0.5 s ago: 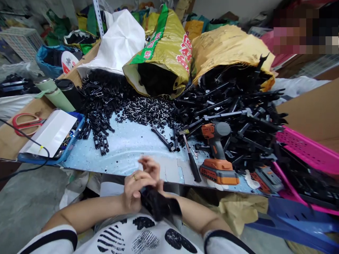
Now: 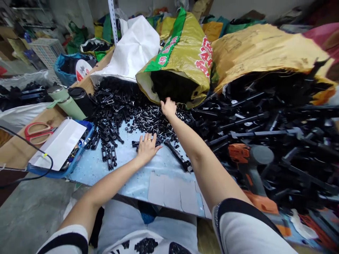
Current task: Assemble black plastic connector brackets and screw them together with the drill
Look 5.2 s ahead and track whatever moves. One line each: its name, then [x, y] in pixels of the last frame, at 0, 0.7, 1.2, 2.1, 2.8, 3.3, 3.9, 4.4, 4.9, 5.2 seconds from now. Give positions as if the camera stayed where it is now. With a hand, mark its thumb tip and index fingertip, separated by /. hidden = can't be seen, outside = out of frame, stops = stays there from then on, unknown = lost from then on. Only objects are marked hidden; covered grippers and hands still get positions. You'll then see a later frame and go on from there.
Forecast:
black plastic bracket channel: hidden [158, 158] [161, 169] [159, 175] [151, 180] [151, 177] [151, 180] [154, 180] [156, 181] [153, 179]
black forked plastic arm: [177, 155] [177, 155] [177, 155] [177, 155] [169, 153] [175, 177] [171, 196] [177, 198] [182, 204] [182, 204]
short black connector link: hidden [117, 115] [150, 164] [155, 169] [143, 193] [144, 191] [134, 176] [141, 175] [145, 187] [145, 187]
left hand: [160, 145]/[155, 135] [117, 119]/[114, 117] [150, 168]/[151, 157] [153, 175]/[159, 165] [147, 180]/[154, 175] [151, 182]/[154, 174] [165, 200]/[162, 179] [171, 191]/[169, 177] [168, 150]/[167, 149] [140, 172]/[136, 172]
right hand: [163, 102]/[166, 101] [170, 166]/[169, 159] [161, 165]/[157, 154] [158, 183]/[161, 165] [174, 162]/[172, 156] [175, 182]/[178, 177] [170, 198]/[175, 192] [176, 192]/[179, 188] [180, 159]/[177, 154] [175, 186]/[172, 185]

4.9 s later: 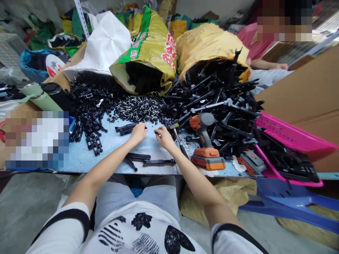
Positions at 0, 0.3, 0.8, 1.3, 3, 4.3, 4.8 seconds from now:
black plastic bracket channel: [139, 157] [137, 156] [137, 157] [140, 159] [128, 132] stops
black forked plastic arm: [159, 162] [159, 162] [150, 163] [152, 162] hidden hidden hidden
black plastic bracket channel: hidden hidden hidden hidden hidden [142, 149] [144, 158]
short black connector link: hidden hidden hidden hidden [101, 103] [137, 149] [131, 151]
left hand: [145, 130]/[145, 130] [124, 149]/[121, 151] [127, 152]/[124, 150] [138, 163]/[139, 153] [100, 104]/[101, 104] [139, 152]/[140, 145] [139, 155]/[142, 146]
right hand: [156, 135]/[154, 132] [153, 155]/[151, 155] [150, 158]/[148, 157] [151, 165]/[149, 157] unknown

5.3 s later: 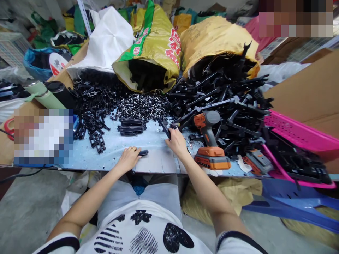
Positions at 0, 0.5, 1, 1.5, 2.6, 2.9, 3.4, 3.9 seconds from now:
black plastic bracket channel: [139, 153] [138, 157] [139, 157] [138, 156] [138, 157] [140, 158] [142, 157] [144, 158]
black forked plastic arm: [166, 130] [155, 162] [154, 163] [160, 162] [153, 164] [155, 164] [159, 163] [159, 162]
short black connector link: [129, 153] [124, 156] [126, 157] [128, 165] [128, 167] [128, 168] [126, 155] hidden
left hand: [139, 156]/[141, 150] [151, 166]/[148, 153] [150, 162]/[149, 152] [117, 125]/[117, 124] [125, 160]/[128, 155] [128, 162]/[131, 157] [144, 166]/[150, 158] [144, 169]/[144, 156]
right hand: [169, 139]/[169, 130] [156, 165]/[159, 161] [155, 156]/[158, 152] [160, 132]/[158, 131] [152, 156]/[149, 156] [152, 158]/[148, 157] [153, 164]/[149, 155] [152, 165]/[149, 155]

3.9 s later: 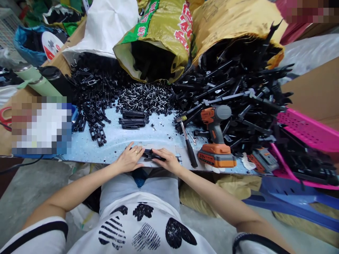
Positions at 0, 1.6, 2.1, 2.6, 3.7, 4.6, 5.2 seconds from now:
black plastic bracket channel: [145, 153] [150, 198] [136, 135] [133, 131] stops
black forked plastic arm: [160, 157] [163, 200] hidden hidden hidden hidden hidden
black plastic bracket channel: hidden hidden hidden hidden [146, 137] [151, 146] [146, 150]
short black connector link: hidden hidden hidden hidden [141, 137] [148, 139] [138, 151]
left hand: [146, 164]/[146, 151] [131, 197]/[142, 191] [142, 141]/[144, 134] [114, 87]/[109, 87] [141, 138]/[142, 129] [145, 146]/[147, 134] unknown
right hand: [154, 161]/[151, 150] [170, 195]/[157, 193] [144, 94]/[142, 90] [143, 74]/[141, 75] [144, 146]/[138, 136] [153, 144]/[149, 131] [147, 132]/[145, 125]

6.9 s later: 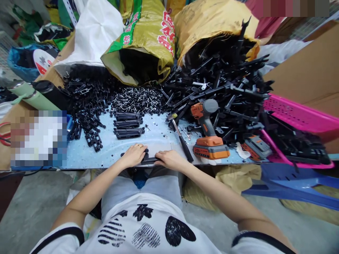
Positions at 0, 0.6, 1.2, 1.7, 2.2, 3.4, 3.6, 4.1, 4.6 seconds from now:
orange and grey cordless drill: [208, 128] [208, 128] [208, 128] [219, 125] [223, 128] [219, 127] stops
black forked plastic arm: [153, 161] [153, 160] [165, 155] [162, 155] [162, 155] [162, 155] [162, 155] [162, 155] [158, 156]
short black connector link: [123, 155] [124, 154] [130, 153] [134, 162] [133, 161] [132, 161] [133, 161] [133, 162] hidden
left hand: [145, 154]/[148, 149] [152, 167]/[148, 150] [157, 160]/[153, 150] [152, 142]/[152, 137] [149, 127]/[151, 127] [128, 153]/[131, 149] [128, 154]/[131, 149] [129, 155]/[131, 149] [145, 163]/[147, 151]
right hand: [155, 162]/[159, 159] [157, 162]/[160, 159] [180, 134]/[188, 125] [209, 128]/[220, 124] [209, 121]/[219, 111] [151, 117]/[151, 116] [152, 119]/[151, 119] [154, 152]/[151, 150] [157, 159]/[157, 151]

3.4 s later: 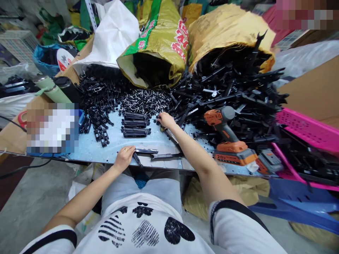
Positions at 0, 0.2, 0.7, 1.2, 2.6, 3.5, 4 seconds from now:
black plastic bracket channel: [146, 151] [146, 152] [146, 152] [149, 154] [137, 140] [132, 140] [132, 140]
black plastic bracket channel: hidden hidden hidden hidden hidden [160, 147] [152, 152]
left hand: [134, 151]/[137, 148] [133, 152]/[136, 148] [134, 153]/[137, 148] [149, 163]/[152, 151] [132, 124]/[130, 118] [136, 145]/[139, 142] [141, 148]/[142, 139]
right hand: [158, 119]/[158, 118] [160, 121]/[159, 121] [159, 153]/[156, 151] [161, 161]/[162, 152] [155, 86]/[158, 82] [172, 151]/[168, 143] [150, 144]/[146, 136]

